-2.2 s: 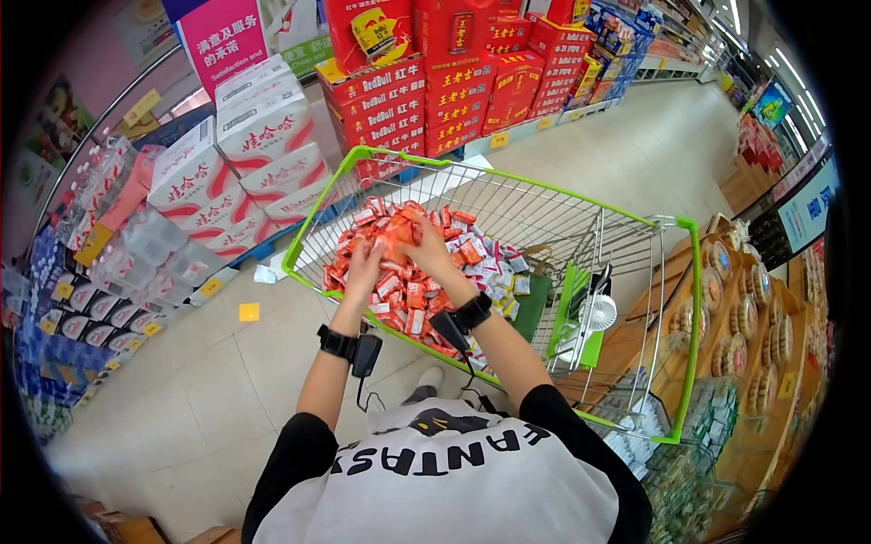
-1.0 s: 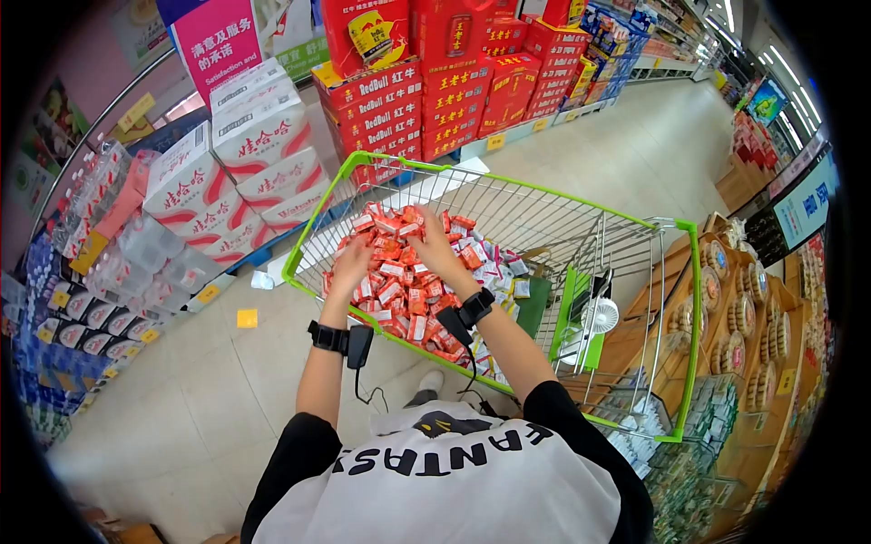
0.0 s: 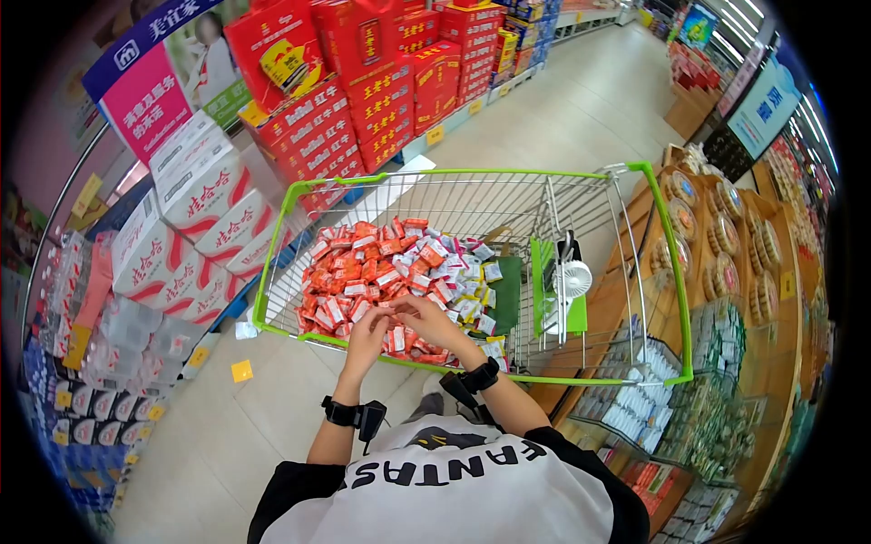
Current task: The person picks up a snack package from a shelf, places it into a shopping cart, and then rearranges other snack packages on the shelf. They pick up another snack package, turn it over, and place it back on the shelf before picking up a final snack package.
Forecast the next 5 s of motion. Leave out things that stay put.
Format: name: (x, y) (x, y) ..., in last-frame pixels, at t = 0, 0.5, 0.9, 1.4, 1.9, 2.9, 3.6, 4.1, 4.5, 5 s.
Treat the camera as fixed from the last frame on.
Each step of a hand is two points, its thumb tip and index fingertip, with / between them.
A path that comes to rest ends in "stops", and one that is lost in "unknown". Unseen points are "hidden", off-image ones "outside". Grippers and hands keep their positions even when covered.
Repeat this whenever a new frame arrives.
left hand: (386, 315)/(391, 310) (483, 323)/(487, 323) (554, 388)/(556, 385) (583, 460)/(584, 456) (604, 521)/(607, 517) (648, 537)/(645, 539) outside (642, 530)/(641, 527) (632, 529)/(633, 531) (624, 533)/(624, 536)
right hand: (398, 313)/(394, 304) (496, 329)/(494, 315) (570, 388)/(569, 379) (598, 456)/(594, 452) (622, 524)/(622, 519) outside outside (653, 540)/(645, 536) (631, 541)/(620, 535) outside/(630, 537)

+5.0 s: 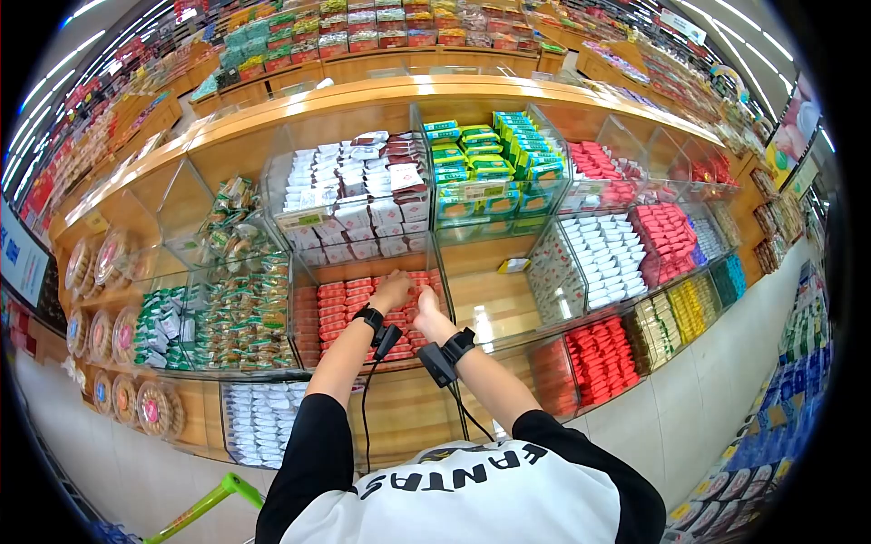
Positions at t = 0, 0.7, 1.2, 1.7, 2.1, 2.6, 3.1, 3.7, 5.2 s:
bunch of orange snack packets: (415, 290) (419, 292) (421, 292) (420, 284) (418, 268) (400, 280) (352, 332) (336, 437) outside
left hand: (409, 296)/(411, 286) (413, 307)/(413, 301) (409, 307)/(410, 301) (412, 298)/(416, 296) (412, 279)/(420, 271) (389, 310)/(397, 283) (346, 352)/(326, 320) (352, 437)/(343, 417) outside
right hand: (422, 278)/(409, 283) (421, 286)/(410, 289) (425, 285)/(412, 289) (424, 286)/(412, 289) (431, 265)/(407, 270) (418, 260)/(386, 265) (367, 298)/(338, 317) (333, 445)/(346, 425) outside

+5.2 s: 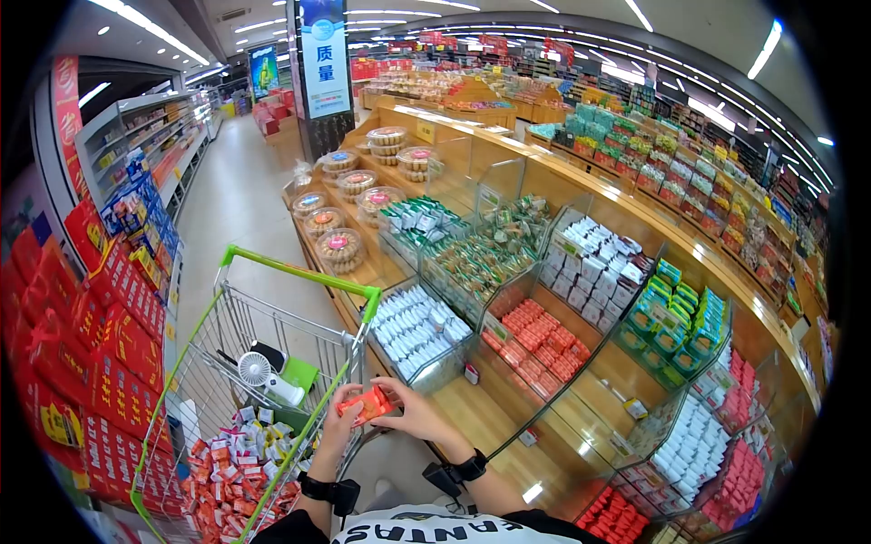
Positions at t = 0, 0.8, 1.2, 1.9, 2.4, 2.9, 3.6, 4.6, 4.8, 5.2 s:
bunch of orange snack packets: (365, 405) (283, 387) (234, 400) (203, 452) (215, 514) (225, 524) (212, 530) (219, 531) (208, 533) (205, 540)
left hand: (359, 402)/(359, 386) (288, 385)/(282, 371) (236, 396)/(232, 387) (200, 459)/(186, 456) (216, 525)/(213, 525) (228, 538)/(224, 539) (218, 543)/outside outside outside outside
right hand: (375, 419)/(375, 380) (294, 399)/(283, 368) (247, 409)/(233, 386) (218, 458)/(196, 440) (223, 514)/(205, 504) (220, 517)/(220, 509) (206, 523)/(207, 517) (211, 524)/(212, 521) (204, 524)/(201, 519) (195, 524)/(189, 516)

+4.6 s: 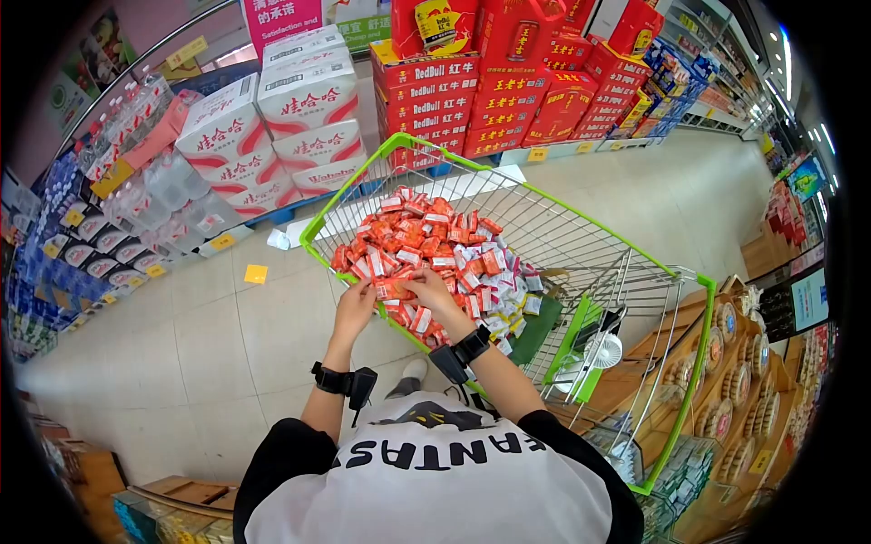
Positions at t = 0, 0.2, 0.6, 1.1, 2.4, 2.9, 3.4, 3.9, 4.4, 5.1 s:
bunch of orange snack packets: (393, 287) (388, 272) (376, 268) hidden hidden hidden hidden hidden hidden hidden
left hand: (372, 286)/(372, 276) (367, 273)/(362, 259) (346, 261)/(337, 240) (369, 302)/(378, 293) (555, 349)/(561, 344) (593, 395)/(602, 388) (574, 431)/(588, 423) (573, 470)/(591, 458) (539, 534)/(563, 527) outside
right hand: (403, 277)/(406, 275) (399, 267)/(405, 256) (399, 264)/(405, 243) (403, 296)/(397, 291) (569, 352)/(571, 344) (609, 392)/(613, 383) (594, 428)/(599, 431) (597, 466)/(595, 479) (564, 534)/outside outside

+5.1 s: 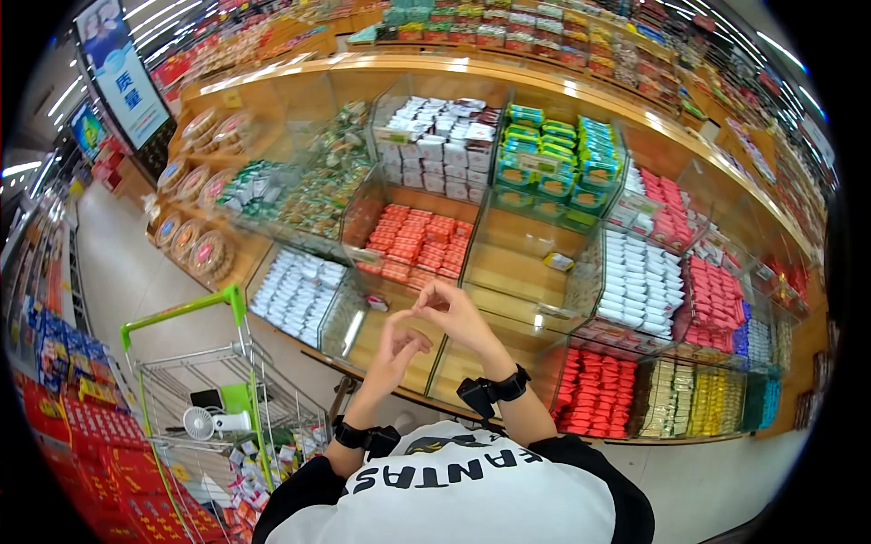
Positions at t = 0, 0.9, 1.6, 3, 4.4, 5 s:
bunch of orange snack packets: hidden hidden hidden (448, 235) (445, 235) (429, 231)
left hand: (418, 337)/(413, 310) (391, 269)/(397, 255) (423, 215)/(429, 216) (445, 215)/(440, 225) (441, 210)/(446, 222) (423, 211)/(434, 225)
right hand: (419, 306)/(424, 301) (444, 255)/(445, 249) (454, 222)/(451, 221) (452, 230)/(449, 241) (452, 237)/(455, 245) (449, 230)/(447, 231)

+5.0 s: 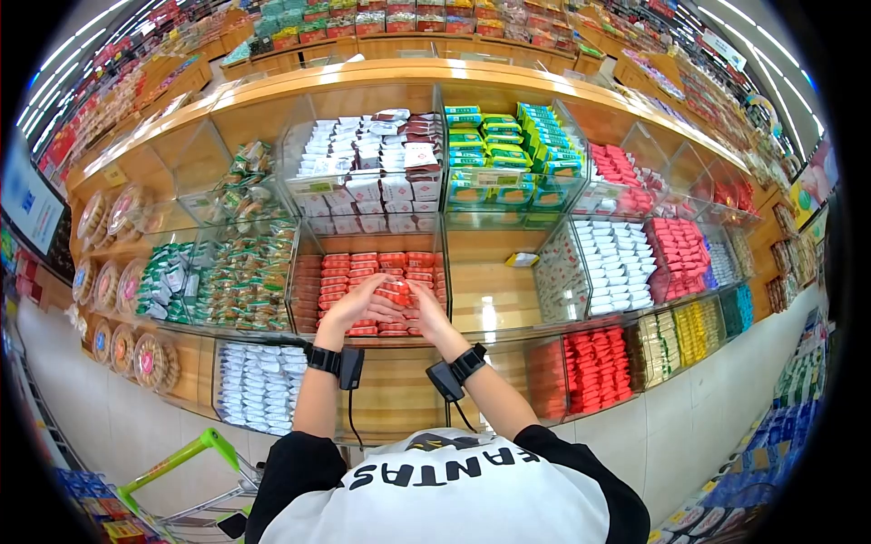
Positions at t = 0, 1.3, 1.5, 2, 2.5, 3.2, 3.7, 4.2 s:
bunch of orange snack packets: (396, 292) (401, 368) (398, 382) (395, 408) (378, 439) (357, 502) (338, 543) outside
left hand: (381, 272)/(396, 280) (377, 365)/(369, 333) (366, 364)/(370, 339) (370, 384)/(368, 364) (361, 427)/(348, 405) (341, 510)/(324, 497) (321, 541)/(308, 530) outside
right hand: (413, 279)/(408, 278) (428, 335)/(409, 361) (426, 358)/(410, 377) (404, 420)/(397, 385) (382, 446)/(366, 406) (368, 504)/(338, 481) (344, 542)/(314, 526) outside

